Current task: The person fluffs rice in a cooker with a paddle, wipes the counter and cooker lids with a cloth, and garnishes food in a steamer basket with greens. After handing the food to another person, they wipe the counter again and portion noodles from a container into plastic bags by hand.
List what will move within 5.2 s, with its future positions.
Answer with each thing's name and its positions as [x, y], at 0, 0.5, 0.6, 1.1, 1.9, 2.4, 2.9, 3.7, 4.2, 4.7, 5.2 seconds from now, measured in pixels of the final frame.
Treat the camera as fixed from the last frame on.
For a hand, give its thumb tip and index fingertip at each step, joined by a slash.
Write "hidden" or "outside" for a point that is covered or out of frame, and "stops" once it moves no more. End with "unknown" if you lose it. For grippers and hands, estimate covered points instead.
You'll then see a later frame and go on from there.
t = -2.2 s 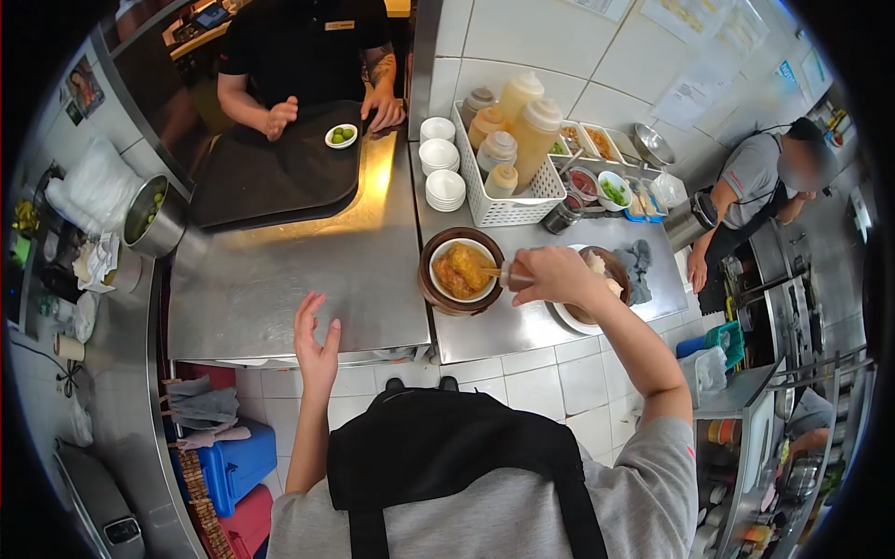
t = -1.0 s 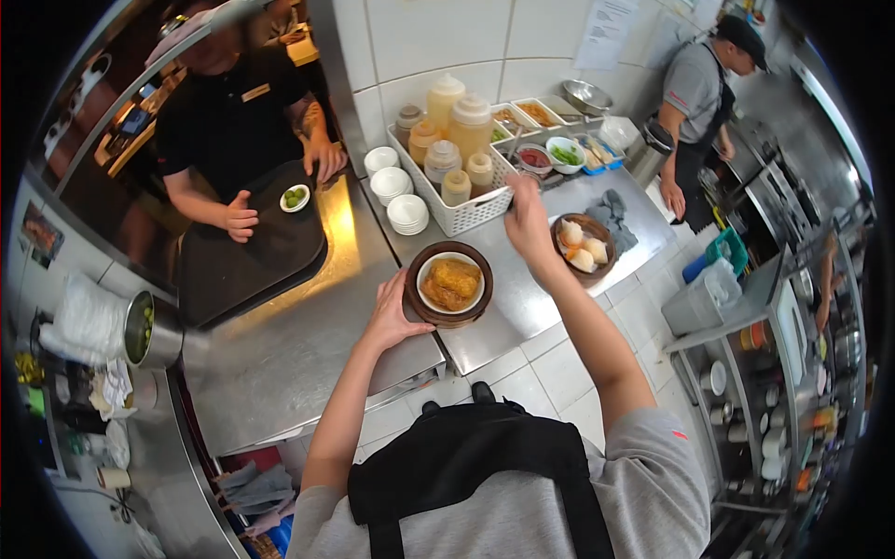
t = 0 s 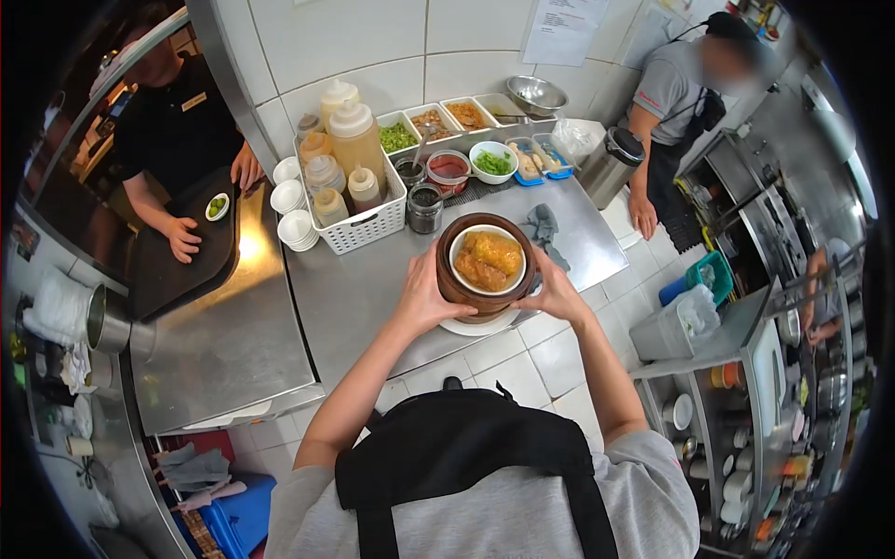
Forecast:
bamboo steamer basket with a dish of golden rolls: [485, 263] [483, 267] [482, 267] [424, 259] stops
bamboo steamer basket of white dumplings: [480, 298] [480, 298] [480, 298] [430, 294] stops
white round plate: [477, 300] [477, 300] [477, 300] [428, 298] [423, 290] stops
bare green herb stem: hidden hidden hidden hidden hidden [491, 139] [512, 136] [430, 95] [572, 183] hidden hidden
left hand: [474, 309]/[446, 232] [479, 324]/[430, 253] [479, 328]/[425, 260] [426, 314]/[370, 260] [350, 332]/[298, 319] [346, 331]/[297, 318] [340, 332]/[297, 319] [335, 336]/[293, 325] [327, 336]/[300, 322] stops
right hand: [512, 304]/[524, 235] [513, 311]/[522, 240] [513, 313]/[524, 240] [461, 293]/[460, 233] [504, 144]/[507, 142] [495, 125]/[495, 125] [524, 132]/[521, 130] [472, 142]/[486, 118] [628, 195]/[634, 180] [651, 215]/[649, 207] [503, 143]/[503, 142]

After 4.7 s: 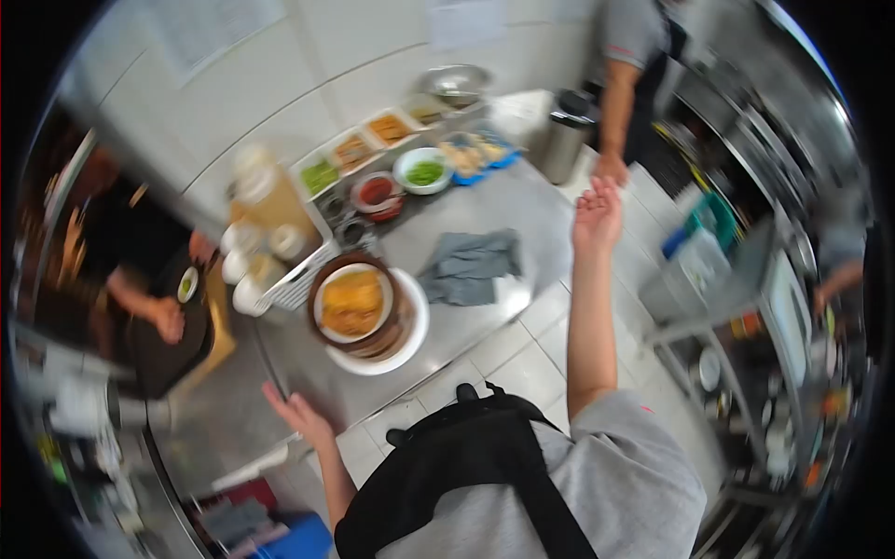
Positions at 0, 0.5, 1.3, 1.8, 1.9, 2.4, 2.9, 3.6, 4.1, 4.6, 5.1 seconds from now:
leafy cilantro sprig: hidden hidden hidden [396, 158] [423, 163] [338, 278] [346, 299] [335, 304] [315, 278] [327, 286] [335, 303]
left hand: [292, 392]/[266, 383] [286, 394]/[262, 387] [287, 395]/[265, 386] [285, 397]/[262, 388] [286, 397]/[262, 389] [286, 397]/[260, 389] [285, 397]/[260, 389] [310, 366]/[285, 353] [306, 275]/[302, 278] [314, 288]/[309, 288] [326, 319]/[318, 317]
right hand: [606, 183]/[604, 173] [427, 148]/[428, 146] [426, 131]/[428, 125] [393, 136]/[389, 136] [421, 144]/[422, 141] [342, 251]/[341, 249] [338, 268]/[336, 263] [352, 290]/[339, 281] [347, 275]/[329, 263] [334, 272]/[337, 273] [345, 275]/[348, 271]

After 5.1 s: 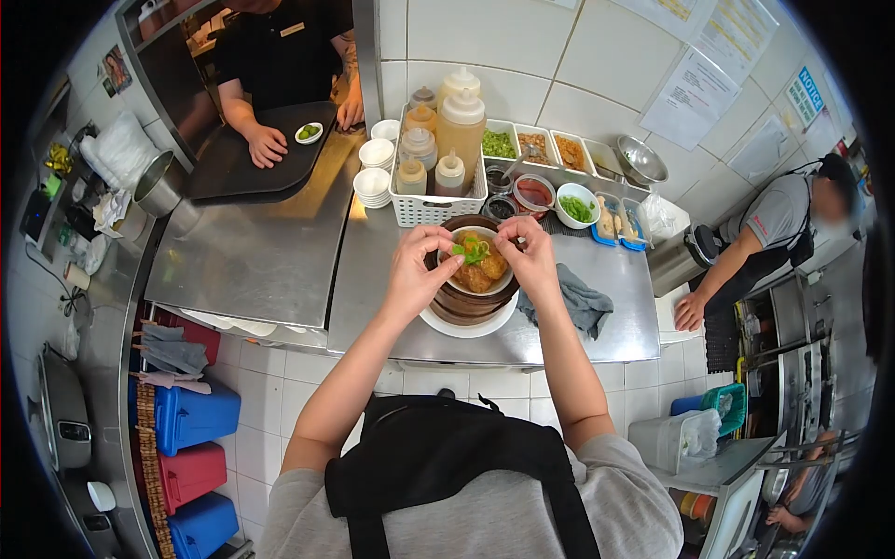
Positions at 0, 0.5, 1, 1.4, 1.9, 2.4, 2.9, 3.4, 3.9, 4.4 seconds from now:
bamboo steamer basket of white dumplings: [467, 305] [467, 305] [467, 305] [467, 305] [467, 305] [467, 305] [467, 305] [467, 305] [467, 305] [440, 297]
white round plate: [467, 295] [467, 295] [467, 295] [467, 295] [467, 295] [467, 295] [467, 295] [467, 295] [467, 295] [447, 296]
left hand: [459, 256]/[453, 249] [462, 255]/[458, 247] [461, 269]/[461, 259] [432, 261]/[438, 242] [446, 257]/[446, 247] [457, 254]/[457, 245] [450, 251]/[451, 243] [476, 272]/[471, 262] [427, 260]/[410, 232] [373, 260]/[388, 260]
right hand: [497, 236]/[500, 235] [494, 239]/[497, 236] [498, 236]/[504, 233] [506, 226]/[510, 221] [488, 236]/[486, 227] [499, 230]/[496, 224] [501, 230]/[493, 225] [502, 242]/[494, 226] [552, 226]/[547, 212] [518, 246]/[504, 242]

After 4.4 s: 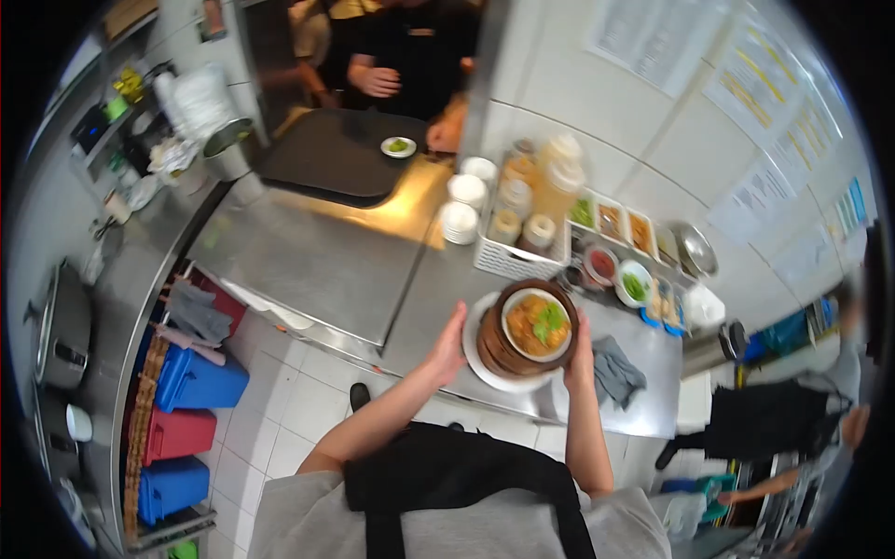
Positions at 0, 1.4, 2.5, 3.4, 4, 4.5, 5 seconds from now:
bamboo steamer basket with a dish of golden rolls: [534, 326] [314, 129] [332, 95] [332, 95] hidden hidden hidden
bamboo steamer basket of white dumplings: [506, 347] [308, 151] [334, 115] [334, 115] hidden hidden hidden
white round plate: [509, 345] [310, 152] [334, 119] [334, 119] hidden hidden hidden
gray cleaning cloth: [615, 372] [615, 372] [486, 366] [131, 318] [122, 303] [131, 248] [126, 233]
white paper order ticket: hidden hidden hidden hidden hidden [112, 80] [116, 156]
left hand: [458, 298]/[462, 298] [275, 119]/[294, 139] [444, 322]/[452, 310] [115, 308]/[119, 303] [133, 304]/[117, 291] [146, 249]/[136, 236] [122, 279]/[109, 274]
right hand: [585, 315]/[569, 306] [350, 116]/[357, 124] [491, 333]/[510, 323] [177, 313]/[171, 308] outside [174, 37]/[168, 31] [179, 134]/[168, 135]

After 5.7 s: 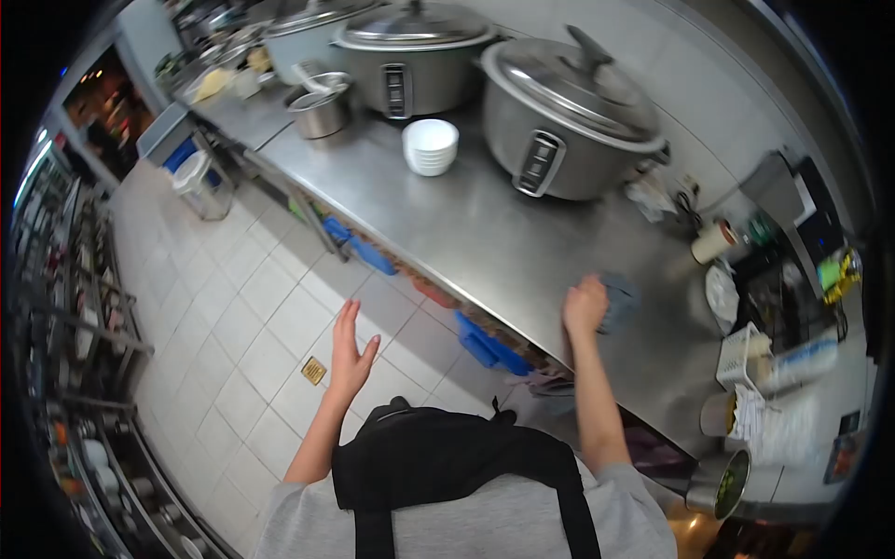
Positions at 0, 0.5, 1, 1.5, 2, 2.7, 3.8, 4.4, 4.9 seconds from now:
gray cleaning cloth: [613, 300] [259, 313] [277, 207] [433, 170] [455, 126] hidden [352, 128] [224, 181] [244, 107]
stack of small white bowls: [429, 147] [429, 147] [429, 147] [429, 147] [402, 145] [376, 139] [453, 119] stops
left hand: [377, 335]/[358, 298] [252, 295]/[270, 285] [266, 195]/[284, 194] [374, 146]/[388, 127] [378, 149]/[378, 135] [359, 151]/[368, 121] [287, 170]/[280, 145] [204, 188]/[200, 171] [181, 223]/[181, 213]
right hand: [578, 287]/[587, 276] [265, 284]/[265, 264] [291, 208]/[297, 173] [440, 182]/[465, 174] [453, 130]/[477, 119] [478, 111]/[488, 107] [354, 121]/[361, 107] [235, 172]/[231, 166] [253, 109]/[260, 94]

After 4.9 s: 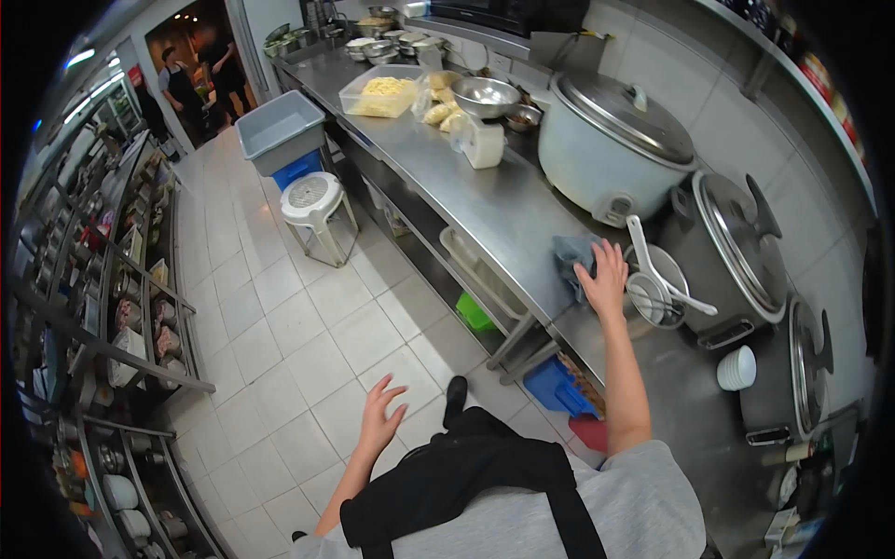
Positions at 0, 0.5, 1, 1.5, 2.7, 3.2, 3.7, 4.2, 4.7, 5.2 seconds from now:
gray cleaning cloth: [578, 263] [594, 223] [644, 134] [653, 112] [538, 314] [573, 266] [583, 240] [532, 176] stops
clear plastic bag: hidden hidden [420, 100] [420, 100] [420, 100] [420, 100] [420, 100] [420, 100] [420, 100] [406, 74]
left hand: [404, 403]/[403, 386] [328, 304]/[324, 290] [382, 185]/[384, 173] [367, 157]/[372, 147] [414, 130]/[425, 126] [399, 130]/[406, 123] [370, 130]/[373, 120] [398, 96]/[409, 101] [351, 46]/[367, 49] [364, 69]/[372, 64]
right hand: [580, 265]/[593, 244] [583, 222]/[602, 221] [661, 136]/[667, 144] [657, 114]/[665, 118] [587, 300]/[605, 308] [582, 247]/[601, 243] [606, 225]/[621, 227] [415, 116]/[426, 111] [407, 109]/[414, 103] [416, 68]/[415, 69]

